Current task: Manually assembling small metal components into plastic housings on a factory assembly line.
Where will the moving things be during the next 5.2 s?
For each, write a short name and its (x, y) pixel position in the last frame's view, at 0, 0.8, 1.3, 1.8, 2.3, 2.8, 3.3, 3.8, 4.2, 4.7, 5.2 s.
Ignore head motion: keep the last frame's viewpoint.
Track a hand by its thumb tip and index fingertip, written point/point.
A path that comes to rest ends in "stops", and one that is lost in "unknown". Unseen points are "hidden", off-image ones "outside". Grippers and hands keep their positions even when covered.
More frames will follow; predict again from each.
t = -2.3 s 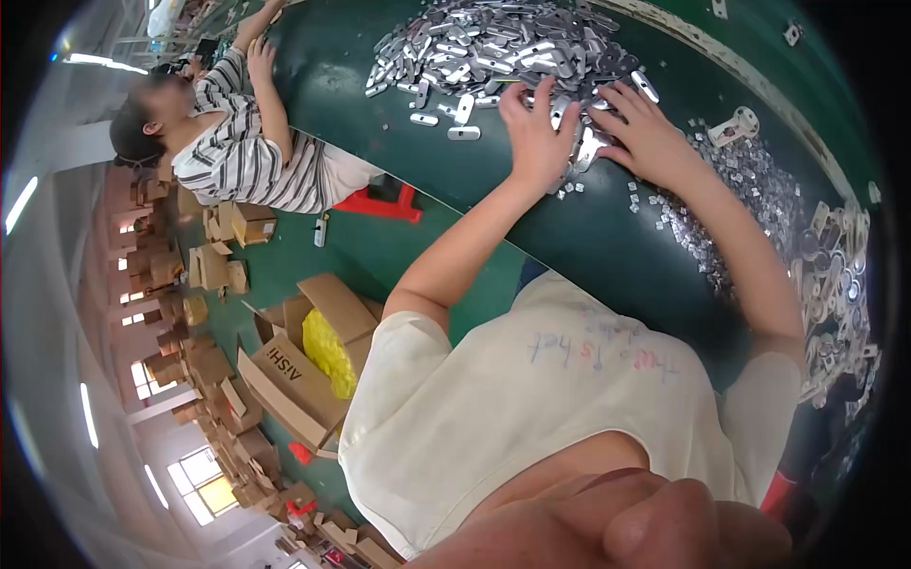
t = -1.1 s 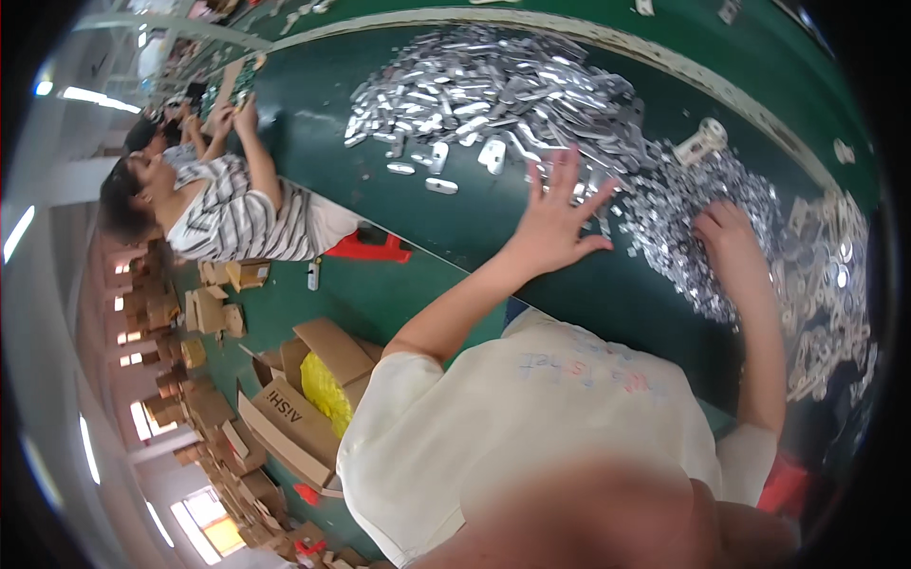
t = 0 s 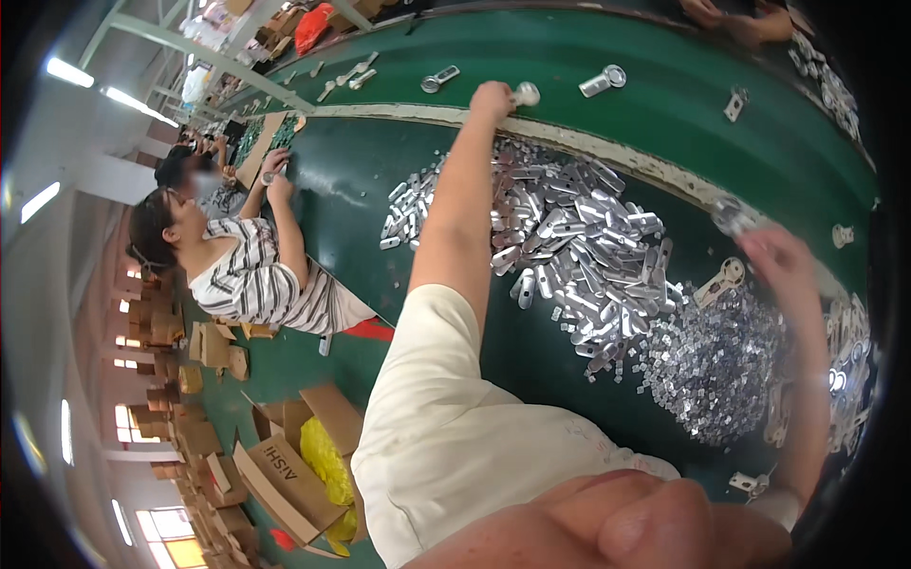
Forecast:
white plastic housing: (720, 280) (720, 280) (720, 280) (736, 274) (819, 359) (855, 356) hidden hidden hidden hidden hidden
white plastic housing: (521, 97) (720, 227) hidden hidden hidden hidden hidden hidden hidden hidden hidden
white plastic housing: (752, 484) (752, 484) (752, 484) (752, 484) (752, 484) (770, 411) (768, 434) (765, 470) stops
silver oval cover plate: hidden hidden hidden hidden hidden hidden hidden hidden (613, 334) (632, 332) (654, 329)
left hand: (514, 110)/(508, 97) (725, 260)/(711, 244) (828, 375)/(827, 356) (725, 286)/(712, 249) (813, 334)/(811, 325) (823, 383)/(841, 337) (834, 376)/(839, 334) (570, 272)/(564, 262) (613, 348)/(604, 328) (628, 311)/(628, 301) (647, 339)/(658, 318)
right hand: (749, 242)/(744, 245) (839, 404)/(854, 371) (828, 379)/(844, 361) (797, 349)/(810, 336) (817, 403)/(834, 388) (744, 448)/(767, 426) (777, 453)/(795, 433) (711, 398)/(725, 373) (707, 357)/(710, 350) (715, 352)/(722, 348) (706, 395)/(711, 369)

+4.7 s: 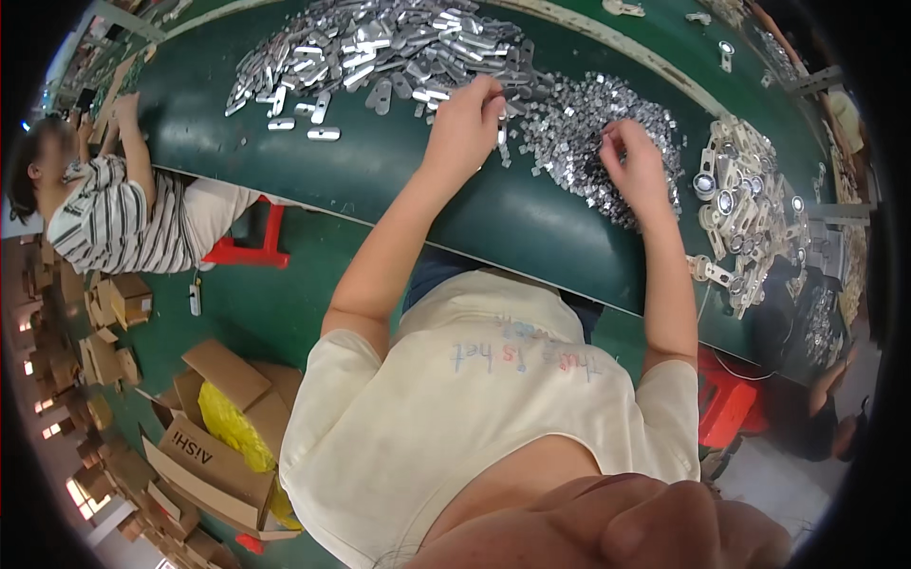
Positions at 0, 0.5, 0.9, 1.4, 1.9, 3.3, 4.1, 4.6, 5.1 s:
silver oval cover plate: (510, 123) (534, 107) (575, 138) (576, 162) (556, 126) hidden hidden hidden hidden
small silver button: hidden (612, 144) (609, 159) (590, 165) hidden hidden hidden hidden hidden
white plastic housing: hidden hidden hidden hidden hidden (606, 184) (611, 199) (582, 5) hidden
left hand: (500, 103)/(498, 95) (529, 114)/(534, 98) (566, 145)/(570, 123) (571, 174)/(577, 150) (551, 138)/(549, 119) (571, 177)/(582, 151) (570, 166)/(577, 156) (509, 118)/(488, 97) (501, 95)/(492, 81)
right hand: (606, 143)/(612, 138) (616, 153)/(609, 130) (613, 169)/(612, 148) (603, 201)/(600, 164) (594, 54)/(599, 42) (602, 188)/(617, 153) (593, 189)/(611, 170) (611, 13)/(606, 13) (632, 145)/(633, 140)

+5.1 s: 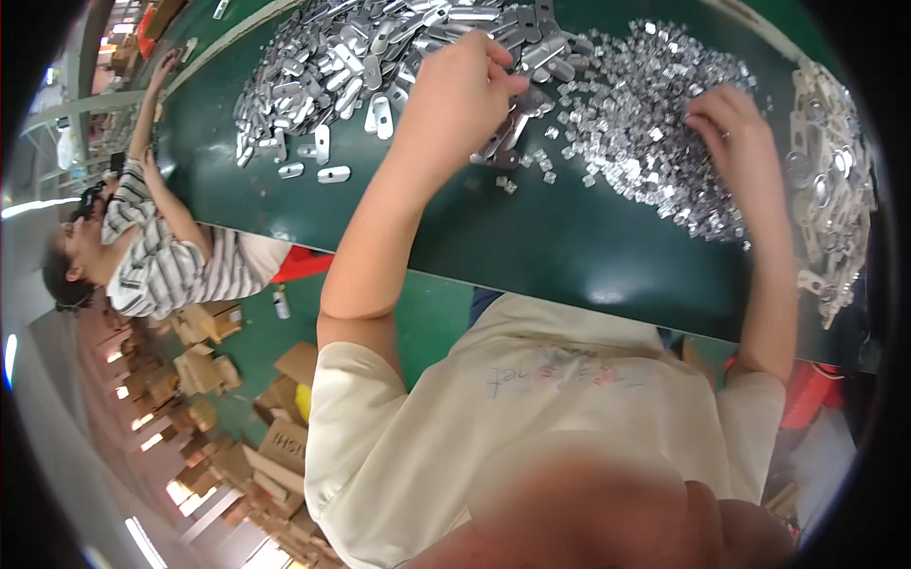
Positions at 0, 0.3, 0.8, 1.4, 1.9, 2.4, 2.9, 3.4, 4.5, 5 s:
silver oval cover plate: hidden (571, 76) (622, 118) (639, 144) (628, 120) (607, 85) (610, 105) (630, 105) (591, 100) (612, 101)
small silver button: hidden (694, 108) (679, 142) (661, 150) hidden hidden hidden hidden hidden hidden
left hand: (514, 81)/(499, 65) (576, 70)/(575, 77) (618, 136)/(631, 100) (642, 166)/(642, 131) (616, 143)/(626, 110) (601, 109)/(604, 67) (601, 119)/(609, 88) (611, 127)/(615, 88) (583, 118)/(578, 87) (601, 119)/(601, 85)
right hand: (701, 118)/(701, 110) (699, 114)/(706, 105) (688, 151)/(673, 120) (687, 172)/(672, 148) (671, 166)/(652, 127) (649, 82)/(637, 59) (648, 105)/(634, 77) (671, 99)/(662, 76) (753, 109)/(754, 90) (785, 114)/(803, 112)

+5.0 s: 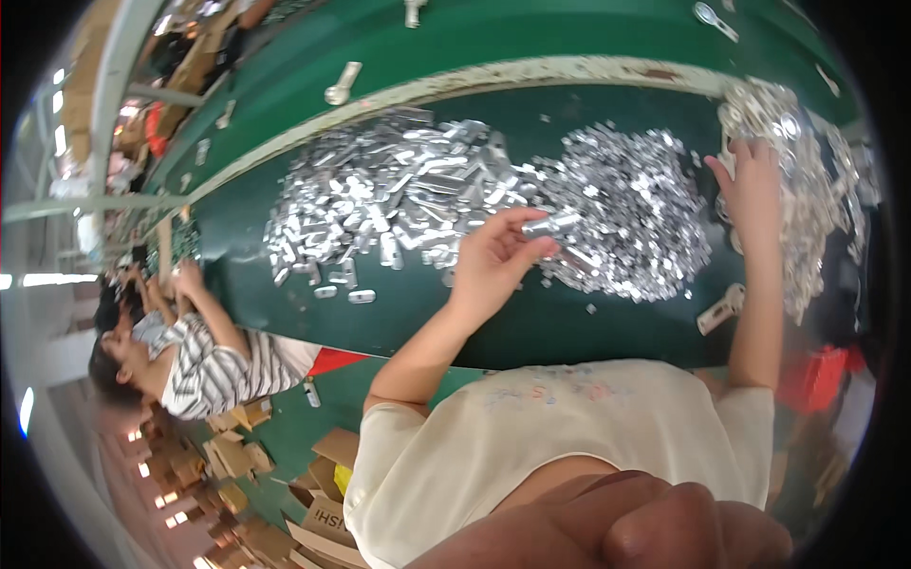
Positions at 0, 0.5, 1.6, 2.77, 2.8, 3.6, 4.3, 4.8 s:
silver oval cover plate: (551, 225) (525, 213) (534, 220) hidden hidden hidden hidden hidden
white plastic housing: hidden (399, 16) (619, 204) (612, 268) (612, 267) hidden hidden hidden
left hand: (543, 243)/(542, 214) (522, 230)/(515, 206) (529, 241)/(516, 210) (593, 274)/(590, 247) (594, 271)/(592, 249) (515, 189)/(496, 177) (509, 186)/(506, 176) (512, 196)/(513, 188)
right hand: (714, 159)/(731, 148) (443, 35)/(411, 13) (650, 174)/(597, 173) (621, 278)/(620, 246) (618, 277)/(626, 245) (511, 58)/(520, 64) (524, 188)/(517, 178) (575, 203)/(569, 192)

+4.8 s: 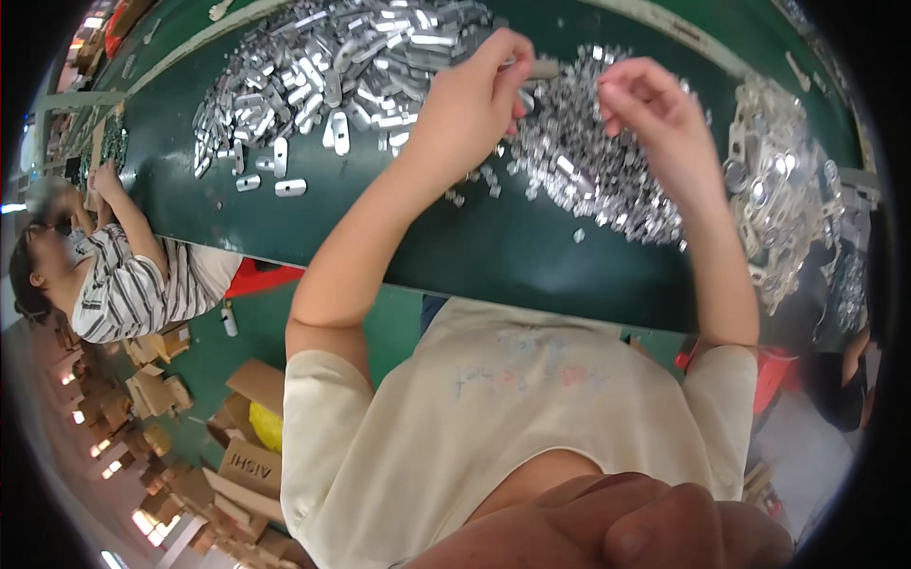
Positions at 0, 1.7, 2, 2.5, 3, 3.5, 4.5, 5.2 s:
silver oval cover plate: (535, 68) (566, 130) (561, 122) (567, 126) hidden hidden hidden hidden
white plastic housing: hidden hidden outside (616, 140) (602, 155) (609, 170) outside outside
left hand: (525, 71)/(526, 66) (558, 144)/(553, 124) (549, 144)/(542, 114) (562, 147)/(564, 110) (572, 158)/(564, 127) (555, 154)/(558, 140) (574, 156)/(578, 110) (581, 169)/(596, 139)
right hand: (606, 94)/(598, 82) outside outside (615, 166)/(640, 116) (601, 173)/(619, 133) (594, 176)/(615, 154) outside outside

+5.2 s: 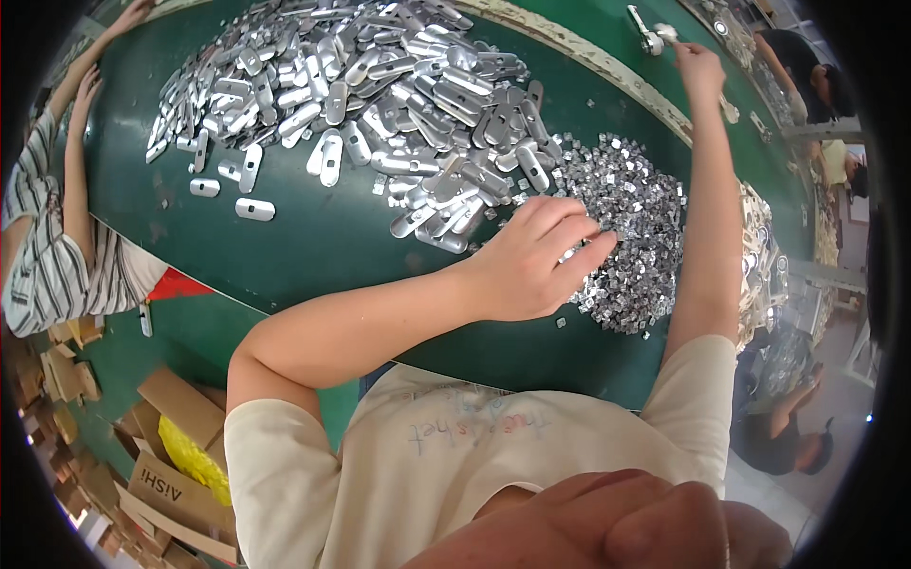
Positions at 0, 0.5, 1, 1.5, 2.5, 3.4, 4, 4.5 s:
silver oval cover plate: hidden hidden hidden (577, 176) (595, 274) (603, 235) (584, 218) (620, 258)
small silver button: hidden hidden hidden (630, 255) (609, 277) hidden hidden hidden
white plastic housing: hidden hidden hidden hidden hidden hidden (668, 56) (675, 285)
left hand: (581, 263)/(610, 241) (547, 245)/(577, 231) (522, 155)/(536, 150) (563, 181)/(570, 170) (586, 282)/(601, 263) (593, 255)/(595, 226) (575, 238)/(574, 205) (613, 283)/(626, 237)
right hand: (671, 42)/(677, 45) (631, 126)/(632, 107) (647, 214)/(646, 196) (638, 265)/(629, 235) (617, 303)/(614, 292) (629, 41)/(647, 17) (680, 62)/(664, 61) (680, 309)/(703, 272)

